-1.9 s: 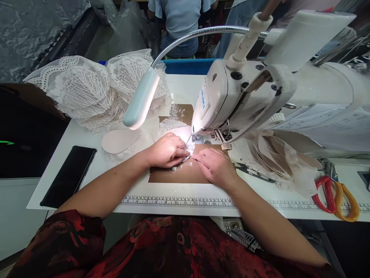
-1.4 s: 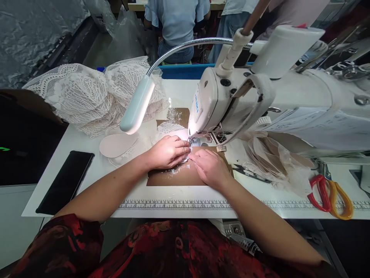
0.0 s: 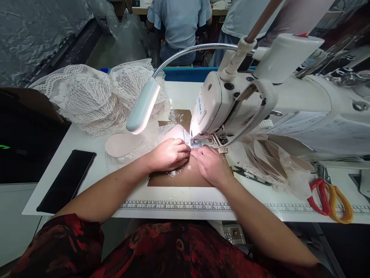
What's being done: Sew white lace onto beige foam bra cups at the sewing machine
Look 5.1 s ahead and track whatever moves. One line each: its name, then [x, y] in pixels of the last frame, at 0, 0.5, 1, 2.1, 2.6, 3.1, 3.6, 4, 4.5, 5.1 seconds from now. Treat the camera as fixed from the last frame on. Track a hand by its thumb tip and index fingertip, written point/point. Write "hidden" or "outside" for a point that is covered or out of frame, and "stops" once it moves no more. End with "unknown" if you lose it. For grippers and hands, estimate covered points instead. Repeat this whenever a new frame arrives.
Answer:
beige foam bra cup with white lace: [176, 139] [175, 136] [173, 129] [159, 127] stops
beige foam bra cup with white lace: [124, 146] [124, 146] [124, 146] hidden [187, 180] [190, 174] [187, 175] [181, 168] [178, 166] [176, 166]
left hand: [189, 159]/[188, 158] [188, 154]/[190, 151] [182, 144]/[185, 140] unknown
right hand: [201, 158]/[191, 152] [200, 157]/[191, 149] [201, 156]/[191, 150] [201, 159]/[191, 154] [200, 162]/[198, 167] [197, 163]/[192, 160] [197, 160]/[194, 159] [195, 156]/[193, 156] [201, 154]/[193, 149] [202, 158]/[190, 154]

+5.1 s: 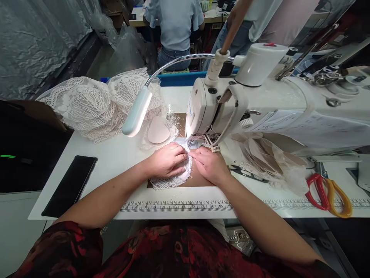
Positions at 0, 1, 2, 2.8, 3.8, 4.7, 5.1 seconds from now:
beige foam bra cup with white lace: [173, 167] [171, 163] [173, 161] [173, 156] [173, 149] [173, 145] [173, 143]
left hand: [186, 169]/[188, 160] [182, 159]/[189, 154] [182, 159]/[191, 154] [180, 154]/[190, 149] [179, 158]/[189, 153] [181, 158]/[190, 151] [182, 160]/[188, 152]

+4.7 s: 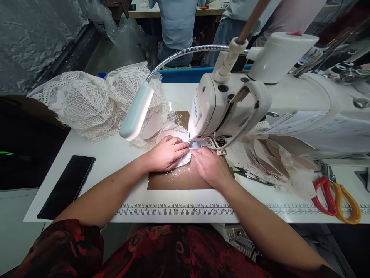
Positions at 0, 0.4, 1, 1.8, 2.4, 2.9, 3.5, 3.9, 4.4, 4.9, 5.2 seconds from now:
beige foam bra cup with white lace: [175, 145] [175, 143] [174, 143] [174, 143] [174, 142] [172, 139] [173, 140] [168, 152] [170, 156] stops
left hand: [183, 159]/[192, 152] [184, 161]/[190, 152] [185, 161]/[190, 153] [185, 162]/[191, 159] [186, 157]/[192, 152] [182, 151]/[191, 147] [183, 154]/[183, 142] [186, 159]/[184, 152] [189, 165]/[190, 153] stops
right hand: [198, 158]/[190, 151] [199, 159]/[191, 153] [198, 164]/[190, 160] [199, 165]/[191, 160] [198, 163]/[190, 162] [199, 158]/[190, 153] [199, 159]/[191, 152] [200, 159]/[192, 156] [193, 169]/[191, 167] [194, 168]/[192, 168] [194, 168]/[192, 164]

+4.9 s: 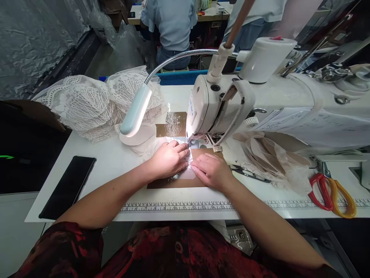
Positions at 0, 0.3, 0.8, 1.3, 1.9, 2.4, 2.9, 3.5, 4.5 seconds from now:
beige foam bra cup with white lace: [169, 156] [169, 155] [169, 150] [168, 148] [165, 140] [163, 139] [161, 155] [168, 177] [174, 183]
small black thread snips: [244, 171] [244, 171] [244, 171] [244, 171] [244, 171] [244, 171] [240, 170] [247, 170] [195, 168]
left hand: [188, 162]/[189, 151] [188, 163]/[189, 151] [186, 158]/[188, 149] [184, 156]/[188, 153] [181, 148]/[186, 143] [182, 151]/[183, 141] [171, 162]/[176, 163] [173, 164]/[174, 144] [176, 169]/[179, 155]
right hand: [193, 166]/[191, 167] [193, 166]/[190, 163] [194, 164]/[190, 159] [193, 164]/[190, 161] [192, 157]/[187, 151] [192, 158]/[186, 151] [246, 175]/[236, 165] [253, 175]/[246, 167] [188, 174]/[198, 179]

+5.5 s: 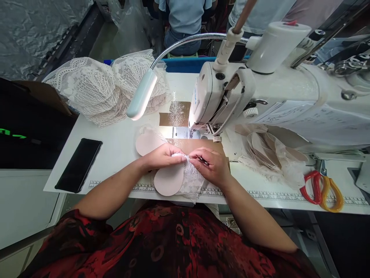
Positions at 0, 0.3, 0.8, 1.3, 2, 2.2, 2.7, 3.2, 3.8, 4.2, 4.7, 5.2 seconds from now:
small black thread snips: [200, 160] [196, 157] [197, 154] [190, 160] [192, 157] [191, 157] [192, 159] [192, 155] [193, 157] [189, 160] stops
left hand: [187, 159]/[183, 165] [188, 161]/[184, 167] [186, 158]/[182, 165] [186, 164]/[174, 169] [180, 162]/[177, 164] [182, 161]/[181, 163] [184, 164]/[176, 169] [172, 160]/[171, 155] [184, 162]/[186, 163] [185, 163]/[180, 168] [186, 165]/[175, 168] [183, 167]/[183, 167]
right hand: [191, 158]/[189, 160] [190, 157]/[188, 160] [196, 157]/[188, 151] [186, 163]/[185, 161] [188, 161]/[186, 156] [190, 160]/[186, 157] [186, 161]/[184, 160] [187, 160]/[187, 161] [193, 157]/[188, 154] [186, 163]/[184, 161] [185, 164]/[183, 161] [183, 165]/[182, 159]

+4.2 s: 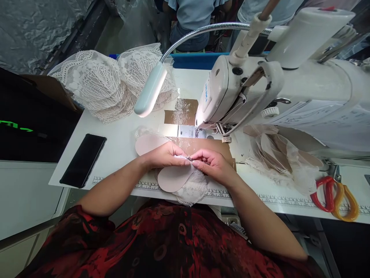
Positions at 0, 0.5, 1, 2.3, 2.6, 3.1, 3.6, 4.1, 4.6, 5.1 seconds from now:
beige foam bra cup with white lace: [178, 176] [178, 177] [179, 180] [187, 162] [191, 157] [189, 162] [185, 156] [185, 156] [183, 154] [180, 154]
small black thread snips: [195, 160] [196, 161] [196, 161] [209, 155] [213, 152] [204, 151] [202, 151] [200, 150] stops
left hand: [191, 163]/[185, 168] [192, 165]/[180, 168] [189, 167]/[188, 167] [183, 130]/[182, 134] [188, 134]/[189, 132] [189, 157]/[193, 148] [190, 140]/[193, 130] [191, 148]/[195, 139] [189, 144]/[195, 136] [194, 151]/[197, 142]
right hand: [192, 163]/[190, 160] [190, 164]/[189, 161] [188, 164]/[188, 159] [201, 155]/[205, 159] [205, 151]/[209, 155] [203, 153]/[199, 151] [202, 151]/[196, 144] [200, 150]/[196, 141] [200, 149]/[196, 140] [204, 151]/[196, 143]

